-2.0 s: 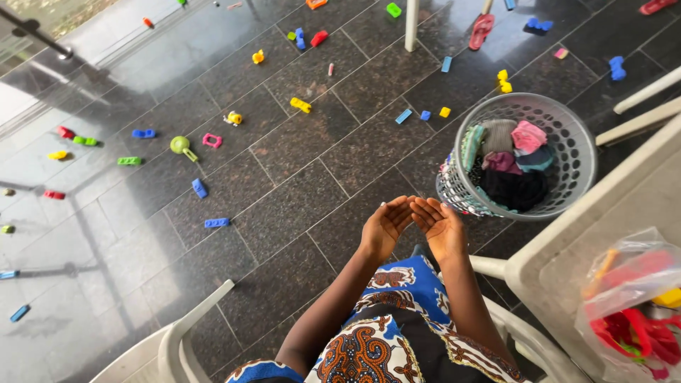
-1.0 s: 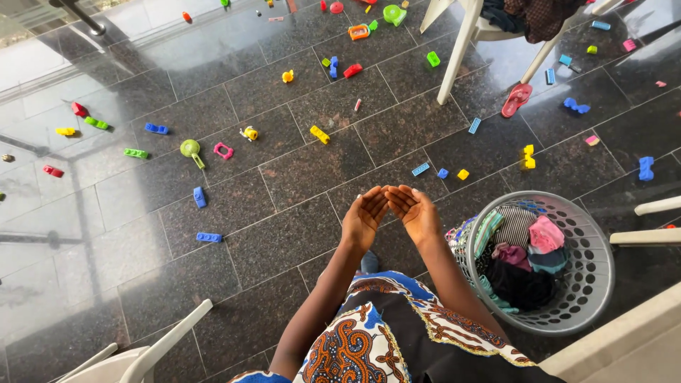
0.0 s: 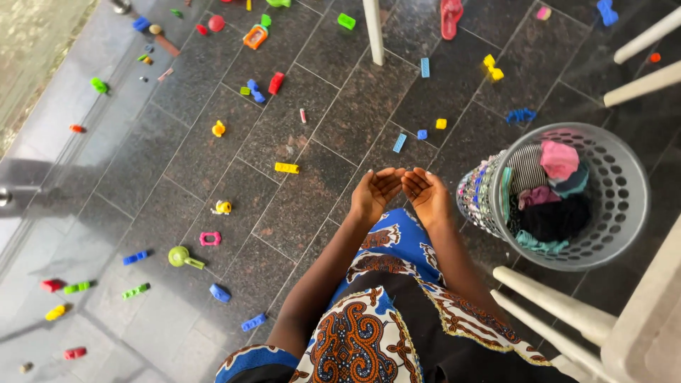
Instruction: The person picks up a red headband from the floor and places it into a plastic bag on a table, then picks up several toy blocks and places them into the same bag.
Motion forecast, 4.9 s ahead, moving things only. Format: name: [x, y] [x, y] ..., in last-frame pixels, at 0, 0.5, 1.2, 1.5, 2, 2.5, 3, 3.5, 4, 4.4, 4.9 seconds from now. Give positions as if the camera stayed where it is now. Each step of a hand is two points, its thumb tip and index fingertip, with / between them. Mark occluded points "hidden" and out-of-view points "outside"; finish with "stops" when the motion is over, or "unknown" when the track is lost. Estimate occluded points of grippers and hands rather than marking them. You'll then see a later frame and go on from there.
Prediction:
light blue long flat brick: [400, 143] [400, 143] [400, 143] [400, 143] [400, 143] [388, 148] [387, 146] [411, 139] [455, 108] [499, 79] [530, 125]
left hand: [369, 171]/[392, 170] [399, 134]/[424, 135] [450, 79]/[466, 91] [436, 80]/[450, 88] [392, 108]/[399, 116] [388, 127]/[389, 131] [389, 123]/[393, 129] [418, 118]/[420, 116] [468, 86]/[470, 78] [516, 51]/[518, 54] [555, 99]/[558, 105]
right hand: [428, 173]/[416, 170] [461, 144]/[450, 139] [492, 92]/[481, 93] [471, 88]/[460, 90] [419, 118]/[415, 120] [397, 136]/[397, 135] [399, 130]/[397, 128] [427, 116]/[427, 114] [479, 81]/[475, 80] [529, 59]/[526, 55] [566, 110]/[563, 107]

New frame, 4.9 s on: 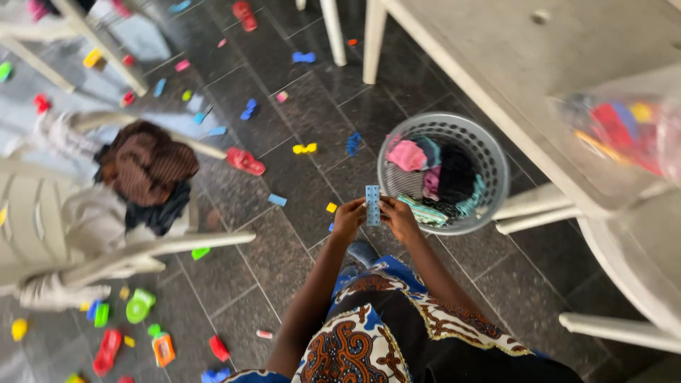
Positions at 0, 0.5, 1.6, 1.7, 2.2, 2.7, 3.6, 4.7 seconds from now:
light blue long flat brick: [372, 205] [448, 223] [665, 244] [674, 233] outside outside outside outside
left hand: [365, 203]/[371, 199] [446, 219]/[449, 216] [666, 241]/[670, 226] [675, 228]/[677, 216] outside outside outside outside
right hand: [380, 202]/[375, 198] [461, 227]/[459, 218] outside outside outside outside outside outside

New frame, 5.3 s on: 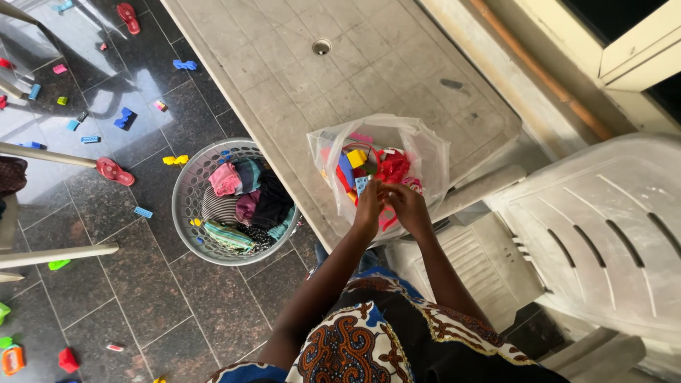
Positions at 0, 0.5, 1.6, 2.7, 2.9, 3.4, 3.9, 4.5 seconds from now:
left hand: [370, 182]/[382, 182] [349, 191]/[370, 182] [123, 358]/[132, 331] [6, 379]/[14, 352] outside outside outside/[1, 247] [1, 216]/[17, 201]
right hand: [390, 194]/[384, 186] [400, 184]/[382, 183] [152, 308]/[138, 322] [16, 328]/[8, 343] outside [12, 280]/[4, 288] [18, 233]/[11, 240] [38, 190]/[34, 195]

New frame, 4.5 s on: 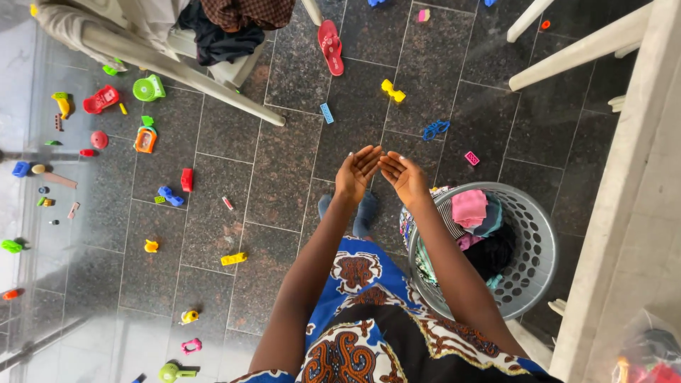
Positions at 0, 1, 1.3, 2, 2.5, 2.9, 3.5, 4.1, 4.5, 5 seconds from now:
small blue cube block: [348, 189] [348, 189] [348, 189] [330, 196] [346, 191] [368, 185] [410, 178] [447, 194] [449, 217] [468, 265]
left hand: [350, 152]/[371, 146] [336, 154]/[348, 158] [322, 180]/[330, 186] [320, 188]/[327, 193] [330, 183]/[336, 187] [359, 178]/[362, 179] [410, 174]/[411, 170] [448, 195]/[454, 186] [452, 214]/[457, 212] [471, 257]/[480, 257]
right hand: [402, 157]/[389, 154] [365, 162]/[360, 162] [348, 187]/[345, 188] [333, 193]/[333, 195] [346, 186]/[346, 183] [366, 181]/[371, 178] [418, 175]/[419, 168] [455, 198]/[458, 188] [457, 226]/[461, 219] [475, 283]/[482, 278]

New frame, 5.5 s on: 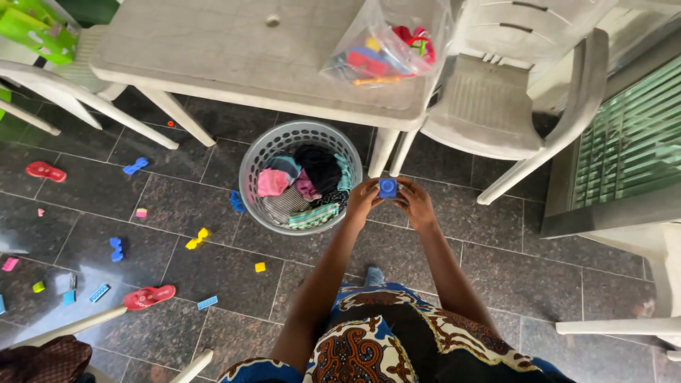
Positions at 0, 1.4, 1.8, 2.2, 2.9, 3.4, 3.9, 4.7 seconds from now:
small blue cube block: [387, 188] [441, 77] [452, 22] [429, 0] [415, 24] [418, 32] [420, 27] hidden
left hand: [378, 186]/[381, 180] [433, 76]/[431, 73] [437, 26]/[441, 29] outside/[426, 0] [398, 19]/[406, 23] [405, 23]/[410, 31] [408, 15]/[413, 20] [403, 28]/[414, 18]
right hand: [401, 185]/[397, 178] [453, 72]/[449, 71] [465, 10]/[455, 10] outside [416, 25]/[414, 11] [417, 33]/[414, 22] [418, 31]/[418, 27] [435, 3]/[424, 9]

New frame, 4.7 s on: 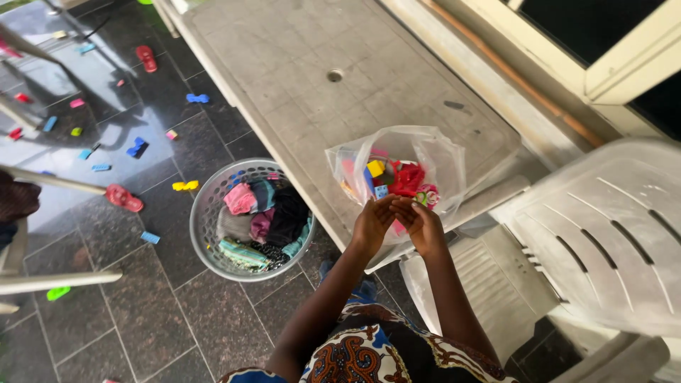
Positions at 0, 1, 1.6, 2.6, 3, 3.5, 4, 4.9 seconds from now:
left hand: [370, 198]/[392, 195] [170, 306]/[194, 280] [87, 346]/[105, 315] [17, 277]/[35, 253] [7, 250]/[27, 230] [24, 225]/[39, 211] [40, 210]/[59, 199] [156, 271]/[166, 275]
right hand: [415, 203]/[402, 198] [214, 271]/[199, 278] [118, 297]/[107, 308] [51, 235]/[42, 244] [45, 214]/[36, 222] [53, 198]/[46, 201] [75, 183]/[70, 188] [177, 258]/[178, 262]

